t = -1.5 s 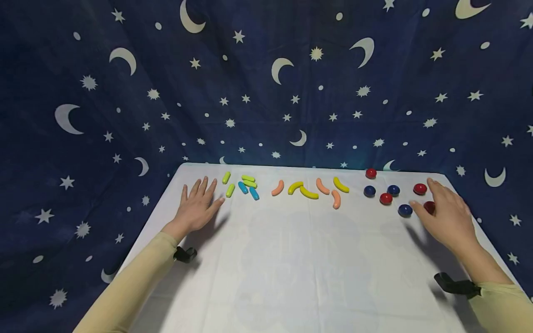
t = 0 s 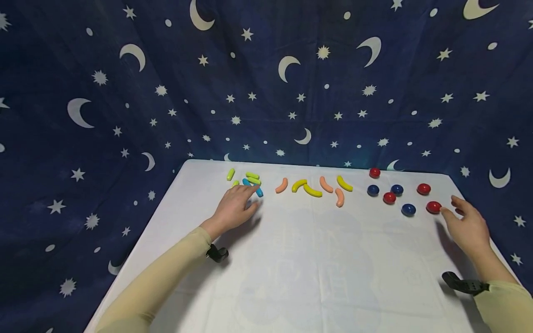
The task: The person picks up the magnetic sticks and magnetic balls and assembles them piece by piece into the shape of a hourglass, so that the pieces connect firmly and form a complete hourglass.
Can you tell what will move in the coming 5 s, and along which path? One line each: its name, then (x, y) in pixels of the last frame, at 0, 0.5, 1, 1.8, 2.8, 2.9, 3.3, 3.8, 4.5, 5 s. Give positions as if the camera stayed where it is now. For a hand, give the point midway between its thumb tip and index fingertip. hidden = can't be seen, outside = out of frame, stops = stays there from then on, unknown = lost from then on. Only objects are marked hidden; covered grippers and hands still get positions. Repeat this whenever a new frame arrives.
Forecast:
pink curved magnetic stick: (283, 186) (283, 186) (283, 186) (285, 184) (284, 198) (283, 200) (281, 200) (281, 199) (282, 207) (283, 212)
red magnetic ball: (434, 207) (434, 207) (434, 207) (434, 207) (434, 207) (434, 207) (433, 207) (433, 207) (432, 200) (344, 208)
left hand: (260, 194) (269, 192) (272, 187) (285, 185) (288, 199) (287, 202) (280, 200) (283, 201) (284, 210) (282, 216)

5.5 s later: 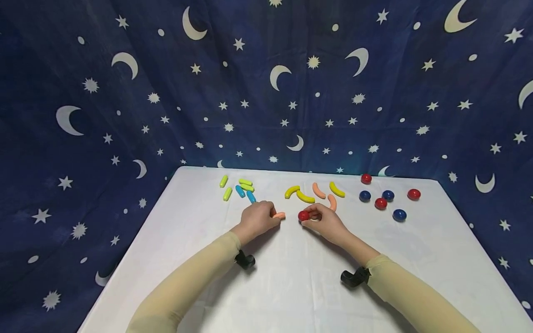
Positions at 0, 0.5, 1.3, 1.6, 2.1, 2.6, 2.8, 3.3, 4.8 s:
red magnetic ball: (304, 216) (296, 216) (292, 216) stops
right hand: (305, 218) (298, 219) (293, 218) (293, 218) (293, 219) (293, 219) (293, 219) (293, 219) (343, 200)

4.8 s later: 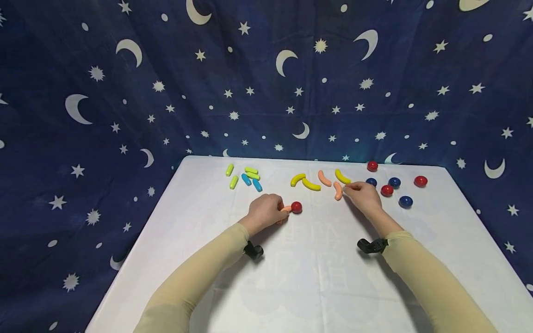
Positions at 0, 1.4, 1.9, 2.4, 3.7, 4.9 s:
pink curved magnetic stick: (285, 210) (284, 211) (284, 211) (284, 211) (284, 210) (284, 232)
pink curved magnetic stick: (339, 191) (338, 200) (330, 201) (313, 207) (310, 208) (303, 208)
right hand: (349, 189) (340, 201) (332, 204) (315, 209) (312, 211) (306, 209)

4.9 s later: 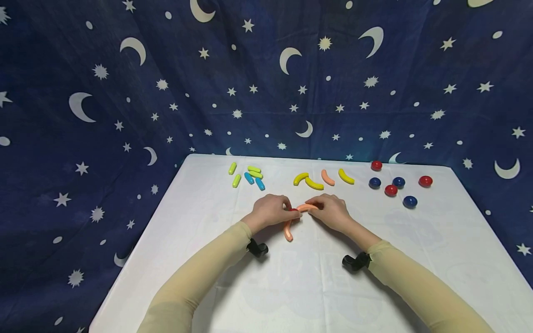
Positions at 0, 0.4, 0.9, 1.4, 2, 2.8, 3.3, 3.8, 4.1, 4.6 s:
pink curved magnetic stick: (287, 231) (288, 233) (290, 239) (293, 242) (291, 242) (288, 243) stops
pink curved magnetic stick: (306, 207) (304, 205) (299, 206) stops
red magnetic ball: (426, 181) (426, 181) (426, 181) (426, 181) (426, 181) (426, 181) (425, 181) (424, 181) (425, 181) (416, 169)
right hand: (309, 208) (312, 208) (305, 206) (304, 206) (358, 188) (442, 183) (439, 180) (434, 178) (435, 180) (421, 167)

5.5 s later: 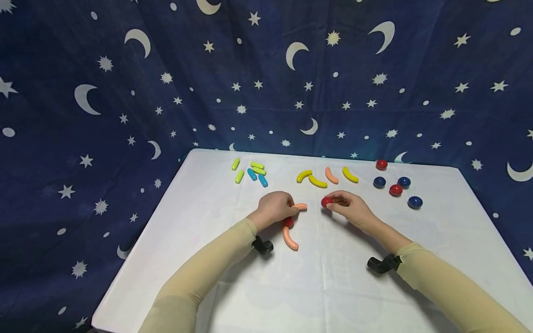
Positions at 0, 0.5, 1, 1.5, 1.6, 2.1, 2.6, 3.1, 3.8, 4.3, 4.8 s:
pink curved magnetic stick: (288, 240) (291, 241) (292, 242) (295, 244) (298, 245) (310, 247) stops
red magnetic ball: (288, 222) (289, 223) (289, 224) (291, 225) (292, 226) (297, 232) stops
red magnetic ball: (327, 202) (316, 207) (315, 207) (312, 207) (312, 206) (306, 206) stops
pink curved magnetic stick: (331, 177) (331, 177) (331, 177) (331, 177) (331, 177) (331, 177) (331, 177) (331, 177) (332, 178) (344, 196) (346, 205)
right hand: (328, 203) (318, 208) (316, 208) (314, 209) (313, 208) (308, 206) (309, 206) (333, 182) (339, 180) (351, 199) (351, 198)

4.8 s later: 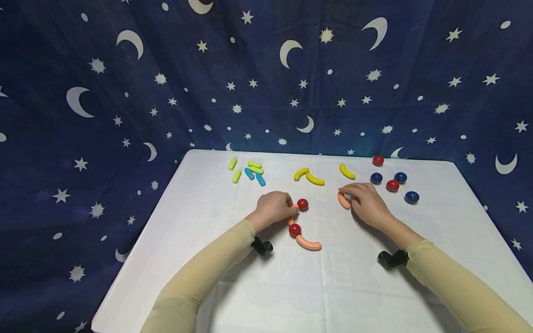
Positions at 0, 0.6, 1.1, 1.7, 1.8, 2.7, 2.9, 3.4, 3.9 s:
pink curved magnetic stick: (307, 245) (308, 245) (307, 245) (307, 245) (307, 245) (308, 244) (311, 245) (319, 247) (325, 246)
red magnetic ball: (295, 230) (295, 230) (295, 230) (295, 230) (295, 230) (295, 230) (297, 231) (301, 239) (307, 242)
pink curved magnetic stick: (293, 213) (293, 213) (293, 212) (293, 212) (293, 212) (293, 213) (292, 216) (290, 226) (292, 232)
red magnetic ball: (302, 204) (303, 204) (302, 204) (302, 204) (302, 204) (302, 204) (302, 205) (296, 208) (294, 215)
pink curved magnetic stick: (343, 202) (346, 202) (338, 202) (322, 202) (320, 202) (318, 204) (317, 204) (310, 204) (306, 203)
right hand: (348, 195) (348, 204) (339, 205) (325, 207) (323, 207) (320, 206) (319, 206) (313, 205) (308, 204)

